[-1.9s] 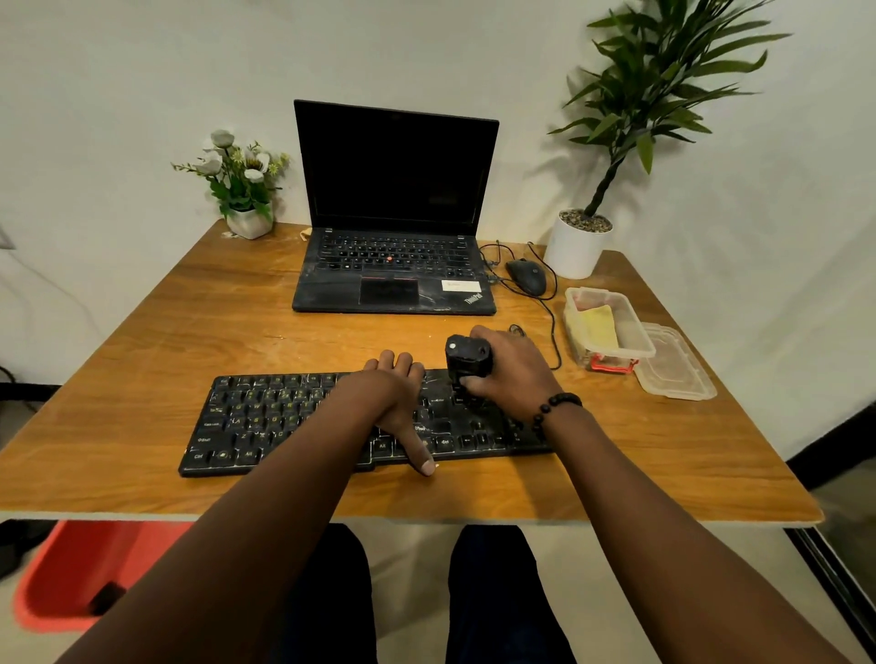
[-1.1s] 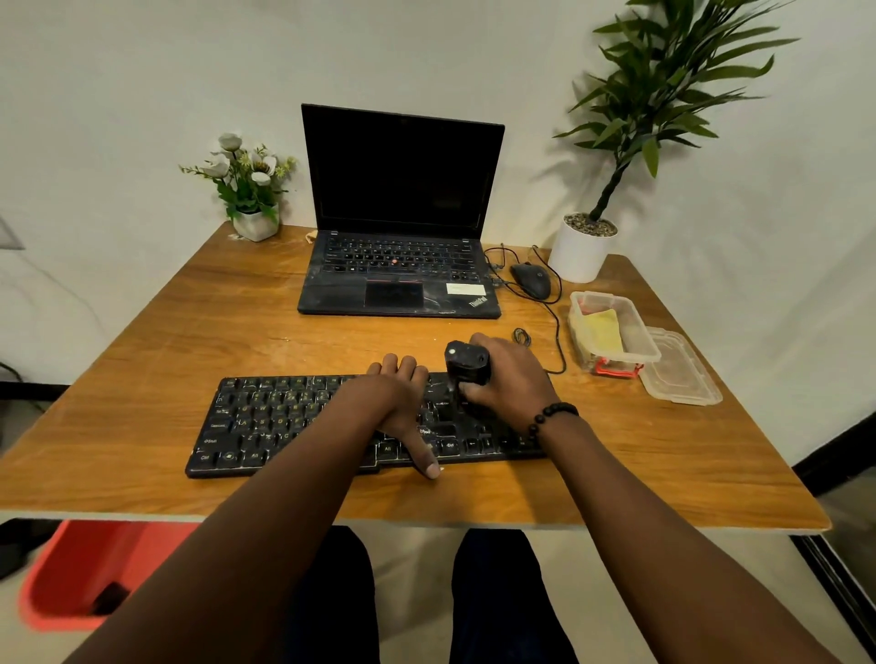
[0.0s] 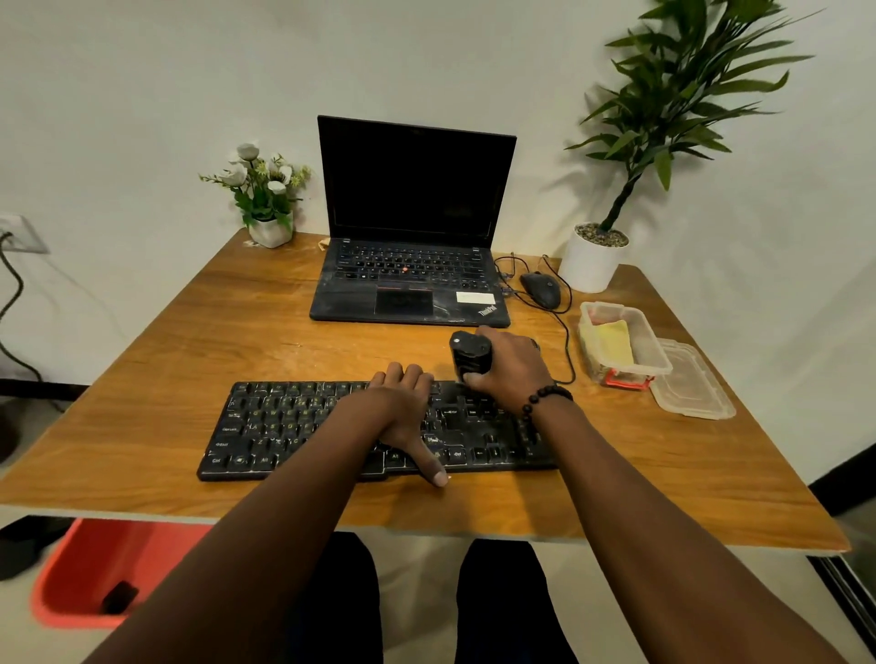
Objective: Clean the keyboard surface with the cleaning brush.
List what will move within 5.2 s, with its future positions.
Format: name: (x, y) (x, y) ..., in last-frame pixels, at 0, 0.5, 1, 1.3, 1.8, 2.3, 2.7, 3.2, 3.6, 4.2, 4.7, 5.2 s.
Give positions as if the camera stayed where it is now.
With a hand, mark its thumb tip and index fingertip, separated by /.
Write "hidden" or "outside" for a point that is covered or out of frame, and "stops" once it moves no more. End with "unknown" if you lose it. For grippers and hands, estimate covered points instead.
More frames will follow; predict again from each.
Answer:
black cleaning brush: (469, 356) (504, 377) (525, 432) (505, 449) (540, 413) (472, 348) (474, 372) (469, 377) (478, 381) (482, 389) (506, 371) (495, 370)
black wired keyboard: (389, 430) (390, 426) (386, 430) (387, 429) (418, 432) stops
right hand: (461, 381)/(471, 352) (494, 402)/(503, 378) (507, 454)/(517, 408) (480, 464)/(501, 436) (515, 414)/(541, 396) (452, 361)/(474, 339) (461, 398)/(466, 363) (463, 404)/(464, 375) (471, 408)/(472, 380) (471, 411)/(475, 386) (492, 392)/(500, 358) (467, 382)/(485, 367)

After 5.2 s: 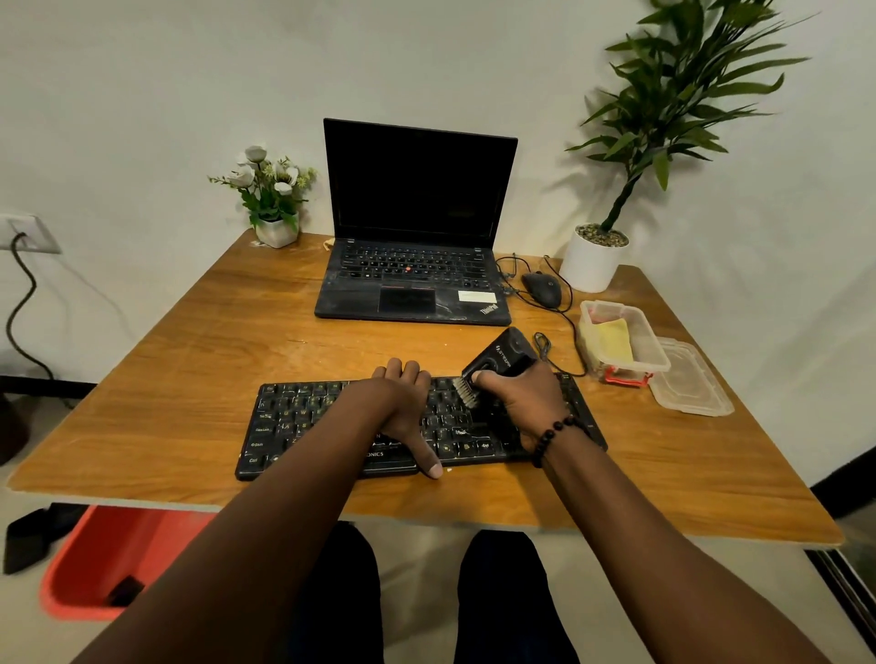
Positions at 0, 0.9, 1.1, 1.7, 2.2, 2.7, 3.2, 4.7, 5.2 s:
black cleaning brush: (495, 366) (473, 375) (483, 388) (522, 421) (514, 432) (489, 427) (470, 428) (468, 394) (459, 398)
left hand: (435, 472)/(428, 373) (437, 471)/(428, 373) (434, 472)/(426, 373) (439, 471)/(429, 375) (437, 471)/(425, 375) (437, 470)/(426, 373) (435, 474)/(424, 377) (411, 476)/(401, 377) (409, 472)/(399, 374)
right hand: (468, 377)/(486, 362) (455, 396)/(470, 367) (470, 415)/(479, 384) (493, 435)/(511, 411) (485, 444)/(507, 420) (466, 445)/(482, 417) (450, 449)/(470, 412) (459, 424)/(459, 392) (456, 428)/(452, 399)

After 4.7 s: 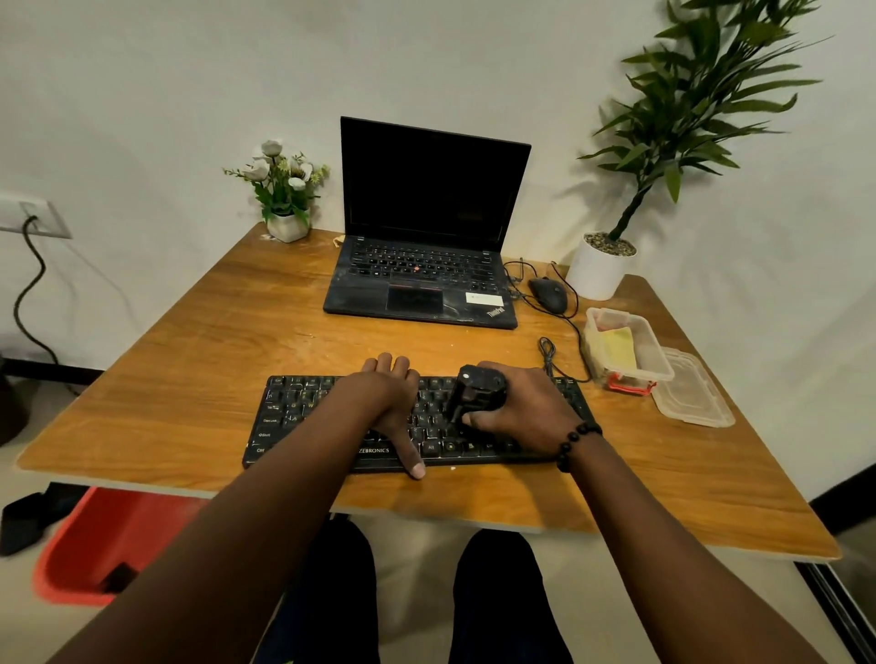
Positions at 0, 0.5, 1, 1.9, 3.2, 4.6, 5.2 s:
black cleaning brush: (475, 393) (466, 397) (466, 393) (452, 378) (442, 377) (447, 352) (458, 347)
right hand: (466, 423)/(466, 391) (462, 426)/(459, 397) (457, 422)/(456, 389) (443, 405)/(448, 377) (437, 405)/(436, 373) (448, 371)/(450, 343) (456, 369)/(458, 337)

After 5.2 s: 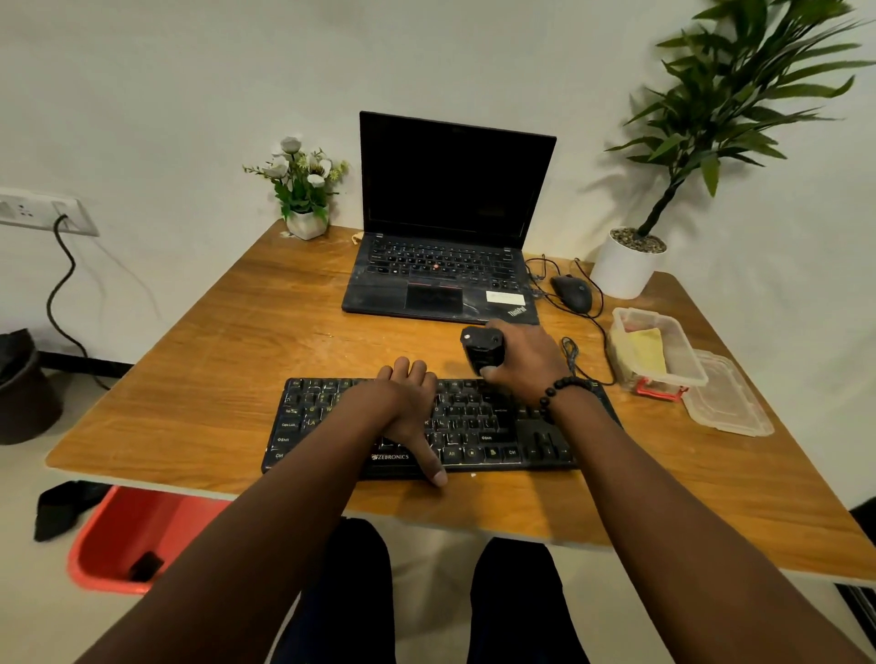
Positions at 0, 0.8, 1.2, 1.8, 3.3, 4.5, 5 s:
black cleaning brush: (482, 350) (456, 353) (449, 352) (471, 369) (472, 393) (504, 446) (498, 469)
left hand: (440, 480)/(430, 382) (401, 486)/(410, 374) (403, 487)/(412, 375) (399, 481)/(407, 370) (399, 478)/(406, 372) (402, 483)/(410, 376) (402, 483)/(407, 379)
right hand: (479, 373)/(481, 341) (455, 373)/(455, 345) (444, 376)/(446, 343) (453, 392)/(467, 364) (447, 415)/(471, 392) (476, 451)/(510, 425) (468, 474)/(499, 447)

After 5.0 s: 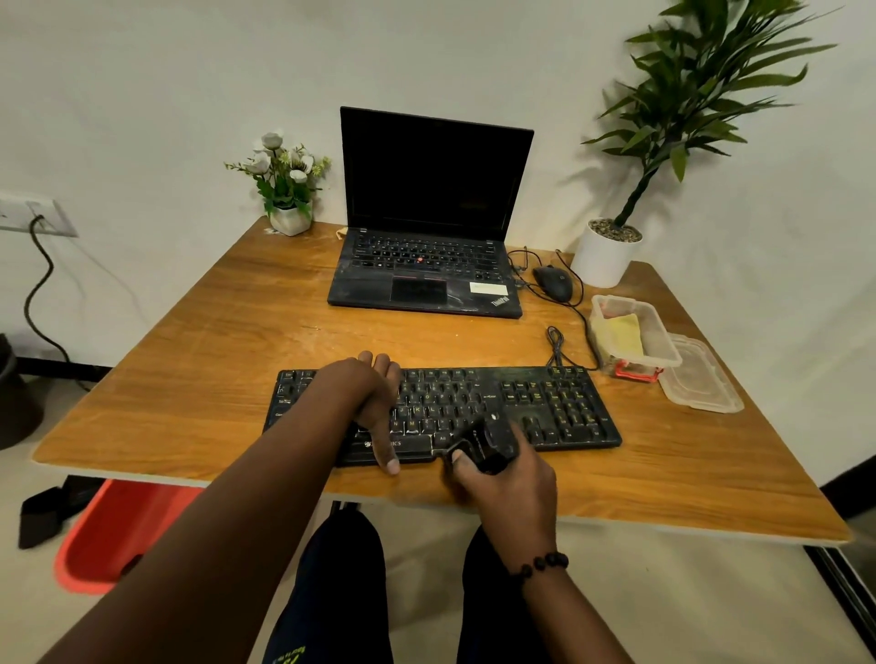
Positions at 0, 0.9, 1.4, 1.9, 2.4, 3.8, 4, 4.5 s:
black cleaning brush: (482, 445) (465, 386) (475, 387) (461, 400) (474, 387) (440, 380) (438, 386) (432, 385)
right hand: (454, 450)/(483, 425) (443, 402)/(465, 379) (482, 415)/(464, 387) (457, 428)/(439, 390) (467, 421)/(457, 385) (434, 402)/(434, 371) (430, 414)/(432, 386) (428, 408)/(426, 378)

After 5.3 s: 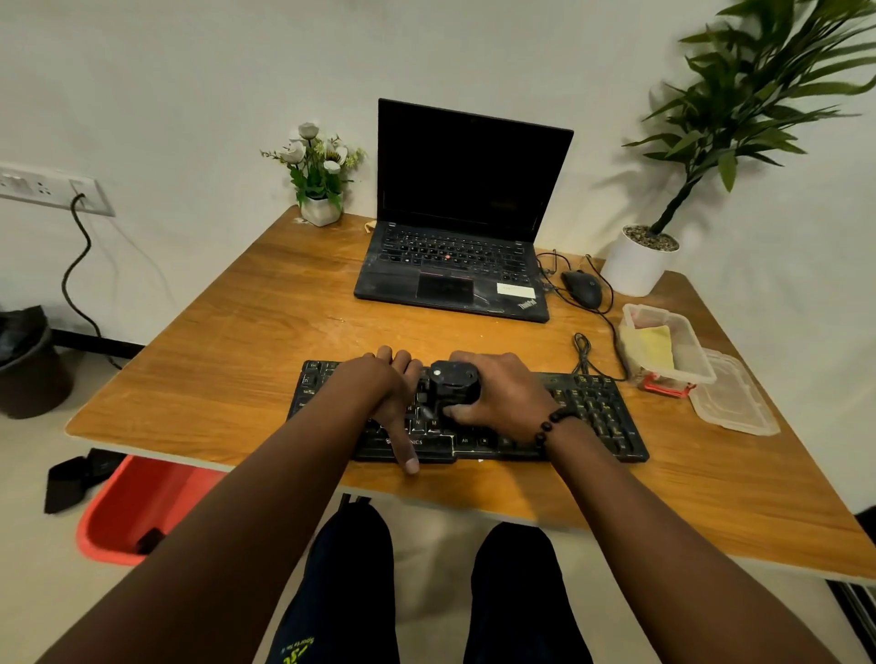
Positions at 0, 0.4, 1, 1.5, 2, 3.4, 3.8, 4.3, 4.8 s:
black cleaning brush: (450, 387) (461, 379) (458, 364) (452, 369) (461, 364) (467, 354) (464, 346) (440, 349) (433, 346)
left hand: (409, 465)/(419, 361) (406, 464)/(418, 357) (409, 467)/(420, 360) (409, 463)/(421, 358) (412, 470)/(421, 363) (414, 470)/(421, 360) (414, 468)/(421, 355) (374, 467)/(386, 359) (376, 465)/(386, 360)
right hand: (445, 412)/(447, 383) (450, 407)/(454, 379) (453, 387)/(458, 359) (444, 391)/(449, 363) (454, 386)/(457, 358) (458, 374)/(468, 351) (450, 364)/(461, 337) (436, 368)/(441, 344) (424, 369)/(431, 338)

